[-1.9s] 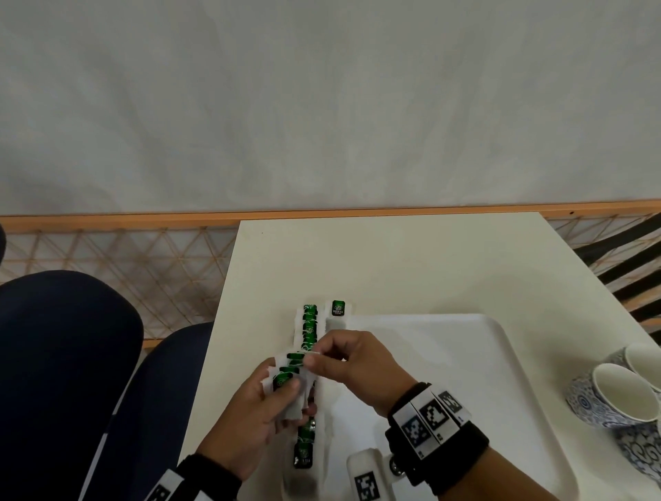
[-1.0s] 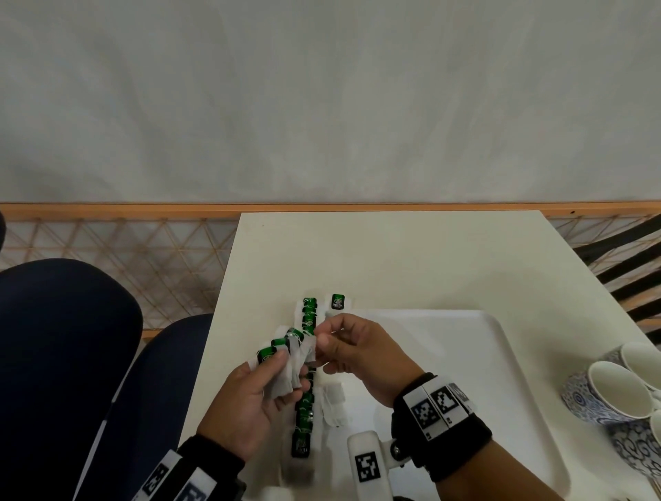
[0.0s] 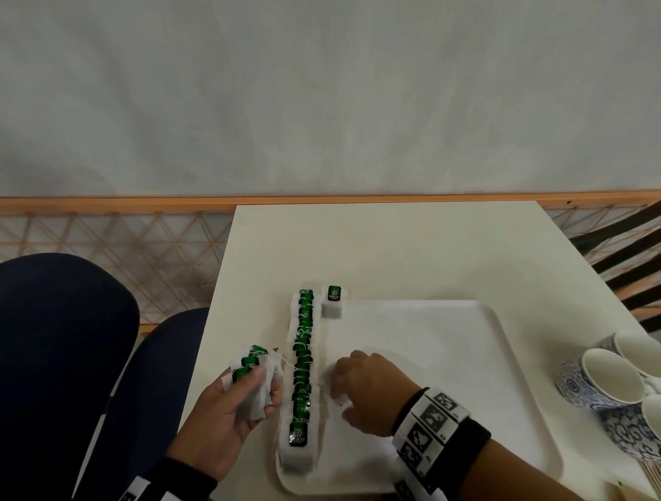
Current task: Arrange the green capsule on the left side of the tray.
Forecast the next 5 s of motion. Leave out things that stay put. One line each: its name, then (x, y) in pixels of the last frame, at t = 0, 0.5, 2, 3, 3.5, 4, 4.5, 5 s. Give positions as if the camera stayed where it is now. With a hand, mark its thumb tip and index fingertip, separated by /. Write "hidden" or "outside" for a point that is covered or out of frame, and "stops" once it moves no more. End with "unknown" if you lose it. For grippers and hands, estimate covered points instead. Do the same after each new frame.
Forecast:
bunch of green-tagged tea bags: (255, 376) (253, 382) (245, 384) (283, 373) (275, 375) (276, 370) (284, 373) (291, 374)
white tea bag with green tag: (336, 390) hidden (335, 303) (334, 299) hidden hidden hidden hidden
white tea bag with green tag: hidden hidden hidden (295, 335) (335, 309) stops
white tea bag with green tag: hidden hidden hidden hidden hidden hidden (302, 349) (316, 341)
left hand: (262, 373)/(279, 367) (260, 378)/(274, 371) (254, 382)/(267, 378) (290, 370)/(300, 353) (281, 377)/(291, 365) (281, 376)/(291, 356) (292, 372)/(299, 351) (303, 377)/(304, 343)
right hand: (341, 406)/(332, 395) (356, 405)/(359, 403) (344, 295)/(345, 301) (301, 336)/(311, 342) (341, 302)/(347, 312) (340, 295)/(352, 301) (306, 334)/(309, 343) (321, 334)/(323, 341)

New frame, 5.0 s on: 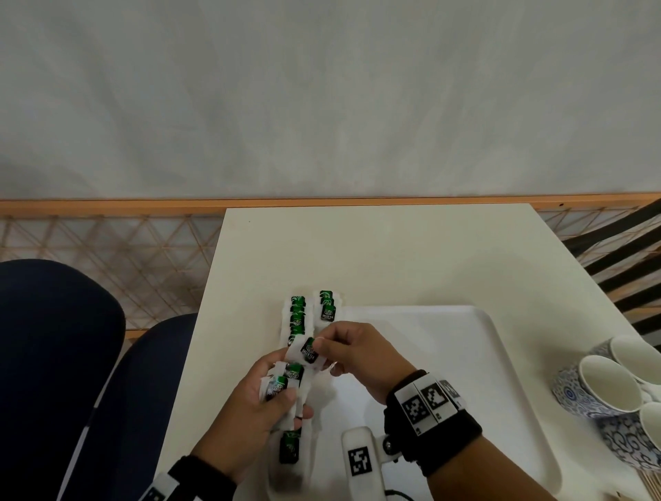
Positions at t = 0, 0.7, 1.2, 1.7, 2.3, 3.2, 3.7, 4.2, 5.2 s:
bunch of green-tagged tea bags: (282, 387) (264, 390) (269, 383) hidden hidden hidden hidden hidden hidden
white tea bag with green tag: (308, 352) (328, 322) (327, 323) hidden hidden hidden hidden hidden hidden
white tea bag with green tag: hidden (272, 375) (277, 367) (328, 338) (326, 332) (327, 327) hidden hidden hidden
white tea bag with green tag: hidden hidden hidden (267, 392) (266, 394) (312, 367) (329, 341) (326, 341) (326, 349)
left hand: (294, 389)/(296, 354) (272, 394)/(280, 367) (275, 392)/(284, 356) (281, 392)/(282, 358) (277, 391)/(279, 363) (295, 393)/(291, 351) (277, 393)/(277, 363) (270, 393)/(271, 366) outside
right hand: (313, 345)/(315, 351) (336, 308)/(342, 311) (333, 304)/(343, 314) (336, 328)/(336, 339) (340, 318)/(349, 321) (321, 347)/(325, 357) (341, 322)/(342, 333) (343, 329)/(348, 340) outside

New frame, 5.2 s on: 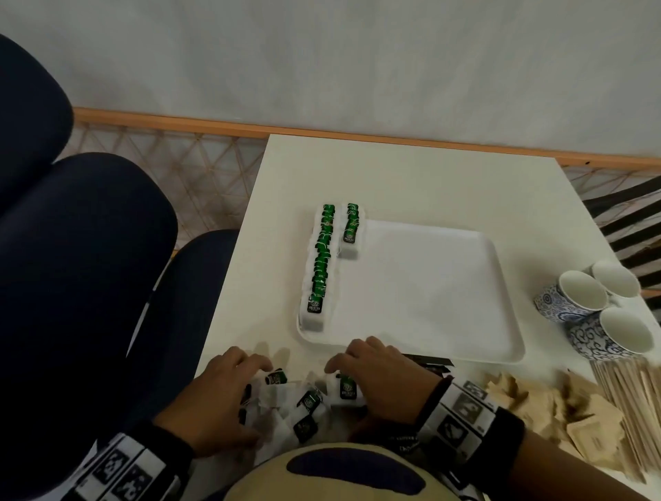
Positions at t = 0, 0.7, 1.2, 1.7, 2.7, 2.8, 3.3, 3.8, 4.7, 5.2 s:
white tea bag with green tag: hidden hidden hidden hidden (313, 335) (307, 324) (358, 270) (350, 250) (353, 238) (355, 230)
white tea bag with green tag: hidden (348, 370) (301, 370) (266, 361) hidden hidden hidden (300, 295) (318, 262) (322, 253)
left hand: (265, 438)/(280, 369) (267, 428)/(271, 371) (318, 381)/(318, 360) (259, 351)/(277, 353) (310, 329)/(316, 348) (313, 323)/(321, 337) (323, 296)/(326, 295) (302, 283)/(313, 279) (315, 272)/(322, 248) (316, 262)/(322, 238)
right hand: (347, 404)/(327, 362) (347, 361)/(351, 360) (314, 360)/(313, 355) (321, 381)/(295, 385) (316, 313)/(323, 334) (334, 306)/(311, 298) (350, 272)/(361, 276) (355, 245)/(358, 248) (334, 264)/(332, 238) (331, 250)/(330, 259)

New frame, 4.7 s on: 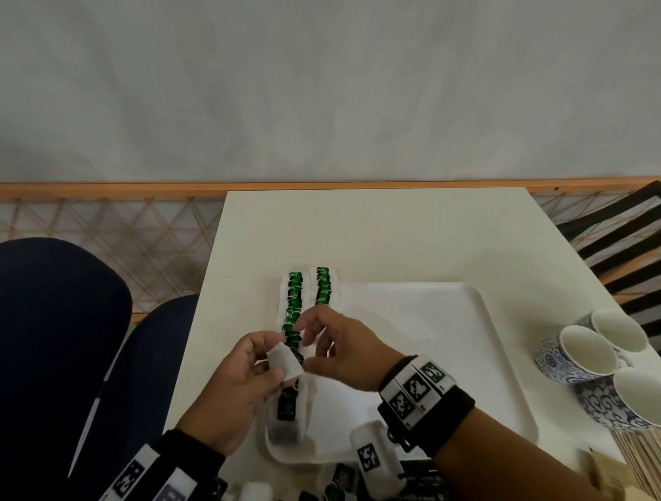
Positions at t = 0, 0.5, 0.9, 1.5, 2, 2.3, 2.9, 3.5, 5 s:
white tea bag with green tag: (284, 362) (287, 353) (293, 352) (330, 336) (322, 329) stops
left hand: (281, 375)/(286, 344) (280, 366)/(284, 336) (286, 363)/(283, 343) (277, 363)/(280, 360) (271, 366)/(275, 363) (271, 367)/(275, 364) (264, 464)/(260, 467) outside (274, 498)/outside
right hand: (303, 363)/(296, 333) (297, 350)/(297, 361) (295, 352)/(307, 352) (337, 333)/(343, 342) (324, 320)/(340, 321) (334, 315)/(338, 320) (318, 444)/(327, 433) outside/(308, 488) outside

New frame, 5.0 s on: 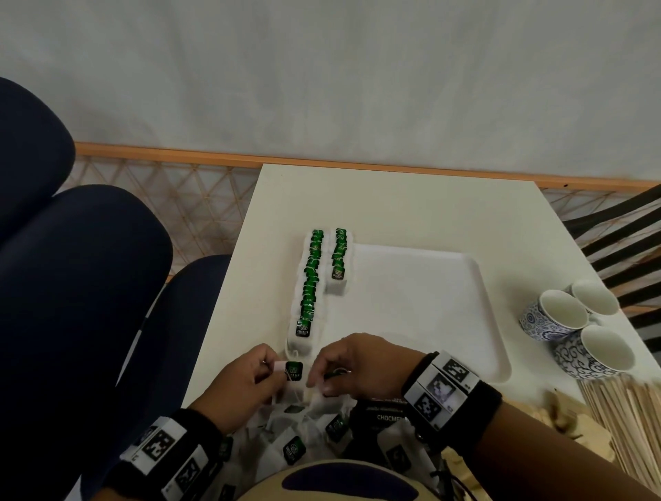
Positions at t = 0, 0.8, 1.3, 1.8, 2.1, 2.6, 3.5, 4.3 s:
white tea bag with green tag: hidden (309, 356) (340, 298) (337, 282) (336, 281) (339, 276) hidden hidden
white tea bag with green tag: (293, 375) (298, 349) (298, 305) (299, 299) (307, 301) (337, 293) (338, 284) (338, 284)
white tea bag with green tag: hidden hidden (321, 372) (321, 372) (321, 372) (321, 372) (319, 372) (344, 310)
left hand: (291, 374)/(278, 376) (300, 363)/(299, 370) (298, 317)/(304, 316) (294, 315)/(305, 310) (297, 312)/(296, 307) (307, 317)/(306, 301) (322, 370)/(320, 361) (317, 351)/(320, 334)
right hand: (323, 388)/(310, 382) (309, 358)/(302, 328) (344, 299)/(358, 313) (342, 281)/(353, 290) (339, 273)/(357, 276) (337, 296)/(355, 305) (324, 362)/(337, 355) (343, 307)/(347, 309)

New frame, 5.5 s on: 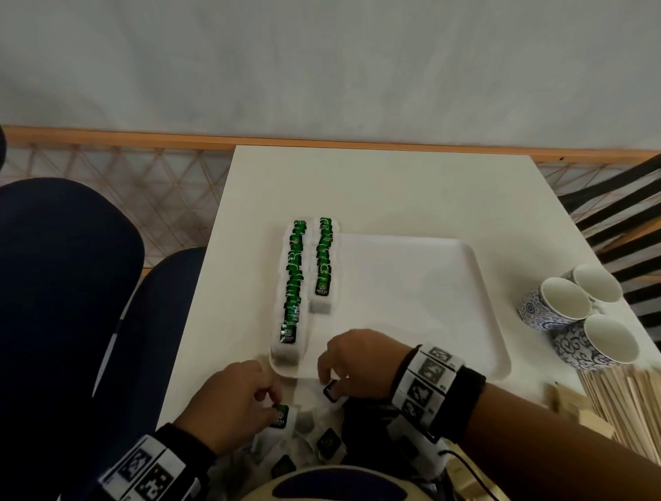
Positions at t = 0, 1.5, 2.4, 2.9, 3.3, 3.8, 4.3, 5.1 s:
white tea bag with green tag: (333, 393) (311, 360) (304, 311) (296, 332) (326, 312) (322, 300) (326, 298) (326, 293)
white tea bag with green tag: (279, 420) (284, 383) (268, 355) (276, 349) (282, 345) (277, 342) (276, 338) (317, 316)
left hand: (285, 410)/(285, 401) (295, 363)/(301, 363) (269, 311)/(276, 348) (291, 333)/(276, 356) (288, 330)/(287, 350) (278, 329)/(283, 344) (280, 338)/(288, 334) (292, 338)/(284, 294)
right hand: (328, 392)/(322, 380) (308, 369)/(299, 350) (306, 309)/(321, 320) (299, 331)/(299, 312) (327, 310)/(339, 319) (323, 290)/(333, 298) (324, 297)/(331, 291) (321, 313)/(335, 326)

